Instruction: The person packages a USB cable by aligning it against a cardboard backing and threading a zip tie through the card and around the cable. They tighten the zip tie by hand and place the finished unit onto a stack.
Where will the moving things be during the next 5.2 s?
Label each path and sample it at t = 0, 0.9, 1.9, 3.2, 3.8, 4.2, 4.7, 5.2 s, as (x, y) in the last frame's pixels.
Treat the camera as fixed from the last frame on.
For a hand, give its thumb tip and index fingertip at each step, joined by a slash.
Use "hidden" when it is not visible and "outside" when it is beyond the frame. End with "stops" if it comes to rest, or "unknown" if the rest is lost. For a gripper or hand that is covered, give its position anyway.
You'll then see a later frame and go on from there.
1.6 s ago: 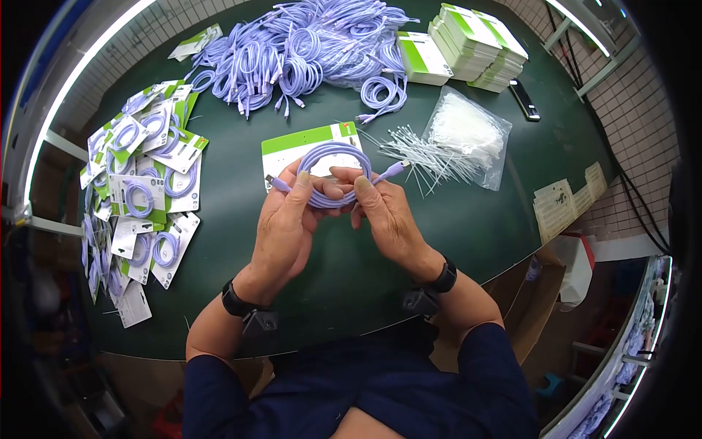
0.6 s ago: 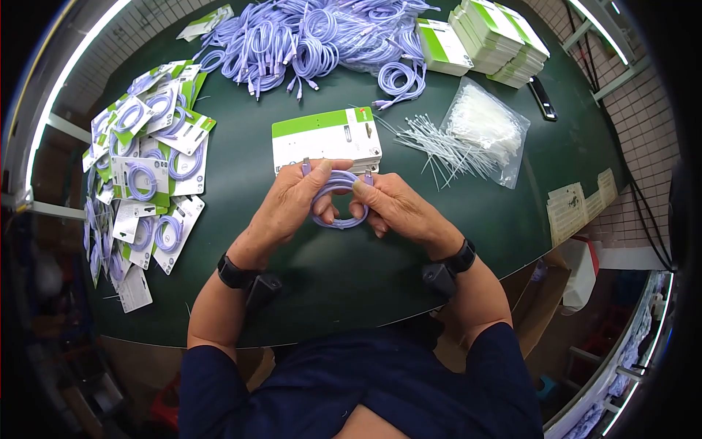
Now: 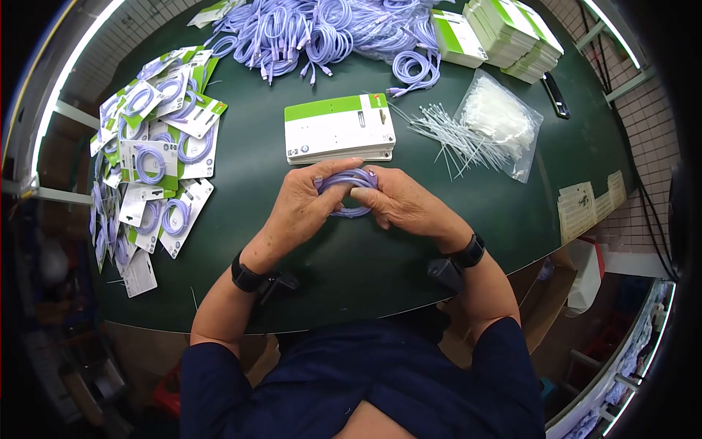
coiled purple USB cable: (348, 192) (348, 221) (378, 158) (399, 155) (384, 163) (388, 152) (390, 145) (411, 112)
left hand: (349, 185)/(359, 164) (350, 218)/(365, 198) (374, 205)/(371, 127) (363, 176)/(378, 175) (380, 205)/(389, 213) (386, 199)/(391, 205) (376, 194)/(387, 197) (348, 154)/(360, 136)
right hand: (354, 185)/(356, 200) (349, 214)/(368, 236) (390, 160)/(391, 188) (420, 189)/(441, 152) (383, 218)/(372, 192) (379, 197)/(376, 181) (386, 202)/(387, 191) (411, 149)/(416, 141)

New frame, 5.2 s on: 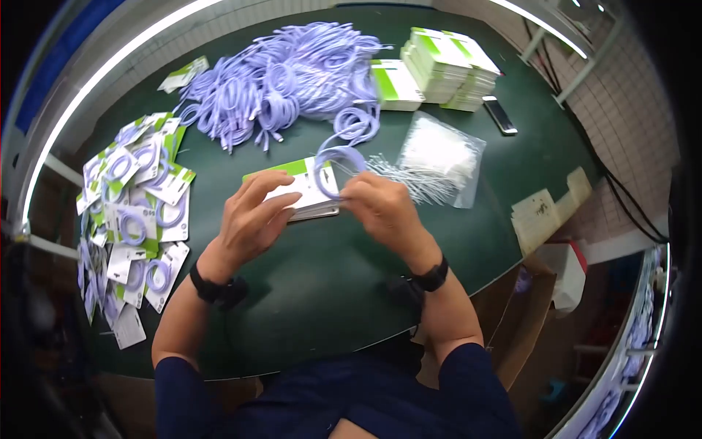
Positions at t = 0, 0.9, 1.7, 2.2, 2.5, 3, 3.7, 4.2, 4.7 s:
coiled purple USB cable: (340, 172) (341, 171) (289, 222) (290, 215) (276, 247) (280, 239) stops
green and white backing card: (294, 184) (299, 185) (302, 259) (281, 259) (280, 277) (283, 249) (280, 241) stops
left hand: (292, 216)/(298, 201) (283, 217)/(287, 168) (287, 269)/(284, 271) (291, 298)/(295, 282) (270, 281)/(288, 275) (282, 266)/(279, 227) (271, 239)/(270, 211) (270, 238)/(276, 233) (273, 237)/(276, 228)
right hand: (345, 204)/(346, 197) (342, 205)/(344, 192) (300, 247)/(297, 237) (295, 246)/(292, 234) (294, 276)/(283, 270) (298, 269)/(286, 260) (289, 270)/(280, 256) stops

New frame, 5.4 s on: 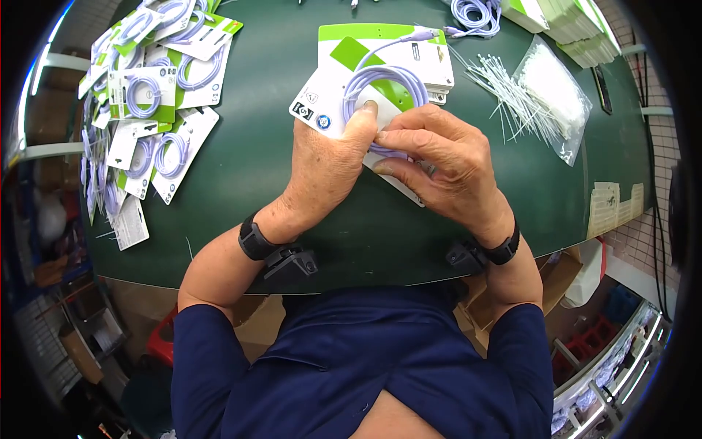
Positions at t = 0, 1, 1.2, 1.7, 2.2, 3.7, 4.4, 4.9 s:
coiled purple USB cable: (385, 108) (345, 70) (354, 75) (367, 91) (421, 215) (478, 326) (485, 322) (416, 140)
green and white backing card: (371, 119) (360, 79) (368, 83) (380, 90) (415, 184) (422, 272) (428, 268) (385, 100)
white zip tie: hidden hidden hidden (482, 86) (498, 91) (453, 224) (431, 224) (372, 196)
left hand: (372, 112)/(371, 96) (333, 70)/(336, 63) (343, 75)/(344, 70) (362, 82)/(357, 62) (396, 183)/(406, 156) (390, 258)/(425, 259) (404, 243)/(425, 235) (400, 142)/(395, 113)
right hand: (382, 165)/(381, 139) (497, 97)/(506, 99) (499, 97)/(508, 100) (489, 105)/(482, 91) (499, 93)/(500, 77) (492, 244)/(486, 217) (442, 223)/(441, 213) (527, 147)/(556, 134)

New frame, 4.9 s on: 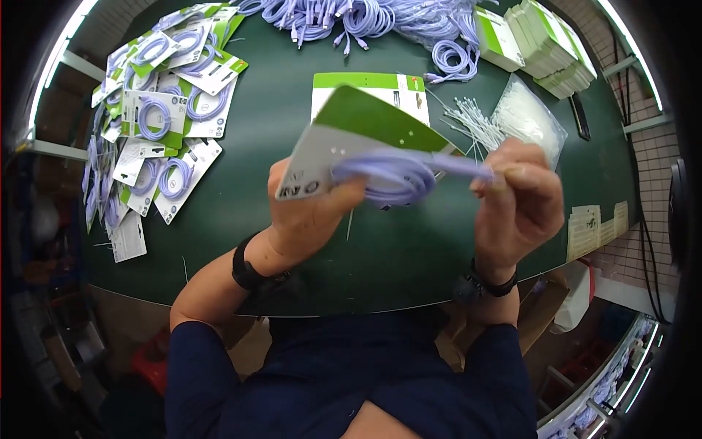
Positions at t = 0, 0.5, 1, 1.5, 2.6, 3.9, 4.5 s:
coiled purple USB cable: (386, 178) (396, 105) (392, 103) (402, 113) (410, 108) (413, 117) (413, 115)
green and white backing card: (362, 145) (401, 101) (400, 97) (407, 106) (402, 103) (410, 112) (406, 104)
white zip tie: (350, 223) (389, 175) (386, 181) (397, 188) (399, 203) (434, 125) (410, 162)
left hand: (373, 180)/(370, 156) (383, 103)/(373, 94) (384, 104)/(374, 97) (391, 115)/(380, 103) (389, 116)/(386, 106) (400, 121)/(401, 114) (399, 121)/(399, 114)
right hand: (473, 177)/(495, 164) (400, 172)/(390, 163) (394, 182)/(391, 180) (400, 160)/(402, 153) (392, 169)/(398, 163) (425, 141)/(427, 126) (420, 176)/(416, 170)

